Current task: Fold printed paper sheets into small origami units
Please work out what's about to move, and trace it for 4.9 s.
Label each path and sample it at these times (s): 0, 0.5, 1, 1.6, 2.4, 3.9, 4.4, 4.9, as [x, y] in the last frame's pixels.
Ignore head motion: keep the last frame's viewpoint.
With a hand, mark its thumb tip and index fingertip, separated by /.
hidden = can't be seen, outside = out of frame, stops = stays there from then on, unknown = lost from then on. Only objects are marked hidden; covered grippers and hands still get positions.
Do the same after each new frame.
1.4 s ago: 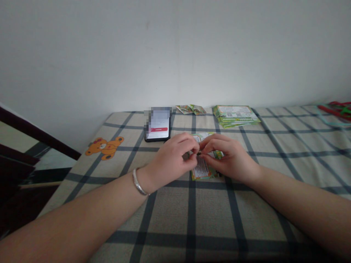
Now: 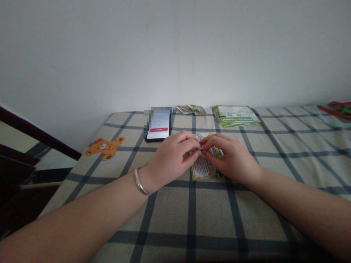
left hand: [198, 152]/[199, 150] [190, 148]/[195, 143] [188, 148]/[195, 139] [188, 144]/[194, 137] [197, 151]/[196, 143] [193, 153]/[195, 153] [196, 153]/[194, 154] [196, 155]/[194, 154]
right hand: [206, 152]/[205, 153] [207, 151]/[208, 151] [210, 149]/[212, 144] [214, 146]/[218, 141] [208, 152]/[203, 148] [205, 152]/[205, 149] [209, 152]/[209, 155] [207, 153]/[210, 156]

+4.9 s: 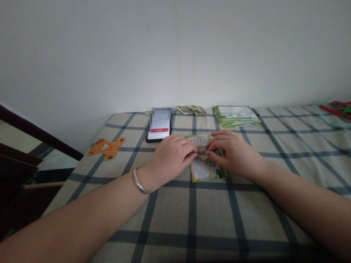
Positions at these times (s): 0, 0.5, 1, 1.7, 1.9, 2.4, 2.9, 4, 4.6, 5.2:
left hand: [196, 155]/[194, 153] [193, 151]/[193, 151] [196, 155]/[189, 154] [197, 157]/[188, 157] [198, 158]/[188, 156] [199, 158]/[189, 155] [197, 159]/[198, 156] [194, 164]/[198, 165] [187, 164]/[193, 167] [183, 162]/[185, 165]
right hand: [207, 153]/[210, 156] [208, 152]/[210, 154] [204, 153]/[211, 156] [202, 155]/[212, 156] [202, 156]/[212, 155] [201, 156]/[212, 156] [207, 159]/[206, 159] [211, 164]/[205, 166] [216, 161]/[213, 166] [218, 159]/[214, 162]

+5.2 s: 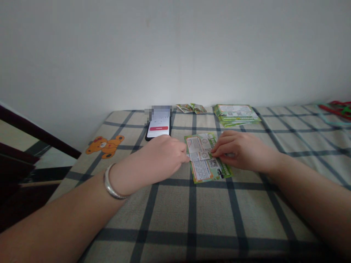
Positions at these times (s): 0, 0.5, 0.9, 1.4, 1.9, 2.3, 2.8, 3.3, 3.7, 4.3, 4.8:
folded paper origami unit: [200, 153] [200, 152] [200, 152] [201, 152] [201, 153] [199, 154] [199, 152] [201, 143] [202, 138] [203, 132] [195, 117]
left hand: [183, 161]/[185, 164] [184, 157]/[183, 161] [194, 162]/[190, 154] [193, 157]/[194, 150] [197, 159]/[193, 154] [197, 156]/[191, 157] [196, 154]/[191, 155] [190, 144]/[191, 144] [188, 143]/[185, 146] [185, 141]/[188, 132] [196, 166]/[199, 144]
right hand: [219, 157]/[214, 160] [217, 155]/[216, 159] [212, 157]/[213, 154] [209, 159]/[208, 151] [204, 158]/[204, 154] [204, 156]/[203, 155] [205, 154]/[209, 157] [211, 147]/[213, 150] [217, 141]/[214, 137] [221, 140]/[220, 141] [207, 124]/[207, 126]

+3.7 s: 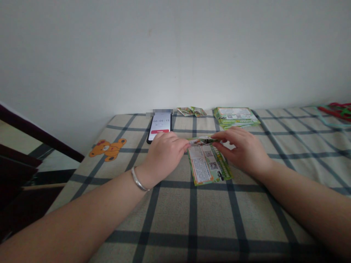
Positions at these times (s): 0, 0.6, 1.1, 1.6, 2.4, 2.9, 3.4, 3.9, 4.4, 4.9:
folded paper origami unit: [201, 142] [202, 136] [195, 121] [190, 112] stops
left hand: [188, 146]/[186, 149] [186, 144]/[189, 136] [197, 168]/[199, 146] [198, 193]/[204, 150] [199, 171]/[200, 151] [199, 167]/[202, 149] [198, 161]/[199, 146] [198, 162]/[199, 147] [197, 167]/[201, 145] [194, 161]/[198, 145]
right hand: [216, 144]/[213, 140] [219, 143]/[219, 144] [206, 128]/[206, 129] [200, 119]/[202, 121] [206, 151]/[199, 144] [229, 175]/[207, 153] [225, 165]/[211, 154] [226, 173]/[213, 160] [219, 165]/[210, 154] [217, 163]/[211, 149]

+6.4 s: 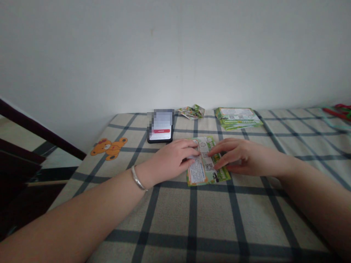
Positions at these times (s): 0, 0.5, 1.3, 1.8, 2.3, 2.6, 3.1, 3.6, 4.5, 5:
green printed paper sheet: [206, 160] [205, 161] [203, 155] [204, 151] [204, 152] [204, 152] [204, 153] [203, 153] [202, 156] [203, 157]
left hand: [193, 160]/[200, 156] [197, 159]/[202, 157] [195, 159]/[204, 150] [194, 156]/[201, 152] [194, 156]/[199, 148] [196, 156]/[200, 150] [197, 157]/[201, 151] [196, 157]/[199, 151] [192, 154]/[198, 144] [191, 156]/[198, 148]
right hand: [225, 168]/[214, 172] [221, 167]/[219, 170] [211, 151]/[221, 155] [212, 145]/[218, 149] [209, 147]/[209, 140] [208, 148]/[210, 141] [209, 148]/[212, 141] [208, 149]/[212, 145] [207, 151]/[211, 148] [209, 150]/[208, 145]

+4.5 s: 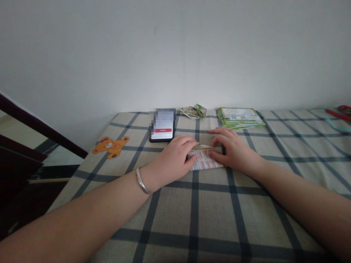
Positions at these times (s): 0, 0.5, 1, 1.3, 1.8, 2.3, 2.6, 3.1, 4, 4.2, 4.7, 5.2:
left hand: [195, 155]/[201, 145] [194, 156]/[201, 149] [192, 153]/[199, 145] [193, 150]/[196, 143] [193, 147]/[194, 143] [192, 145]/[193, 143] [191, 145]/[192, 142] [191, 146]/[191, 142] [191, 148]/[189, 147] [191, 147]/[189, 147] [191, 148]/[194, 147] [195, 155]/[194, 157]
right hand: [210, 152]/[214, 149] [212, 151]/[211, 146] [212, 150]/[211, 148] [213, 149]/[213, 145] [214, 146]/[216, 144] [215, 145]/[217, 141] [215, 145]/[217, 143] [216, 144]/[217, 143] [214, 147]/[214, 147] stops

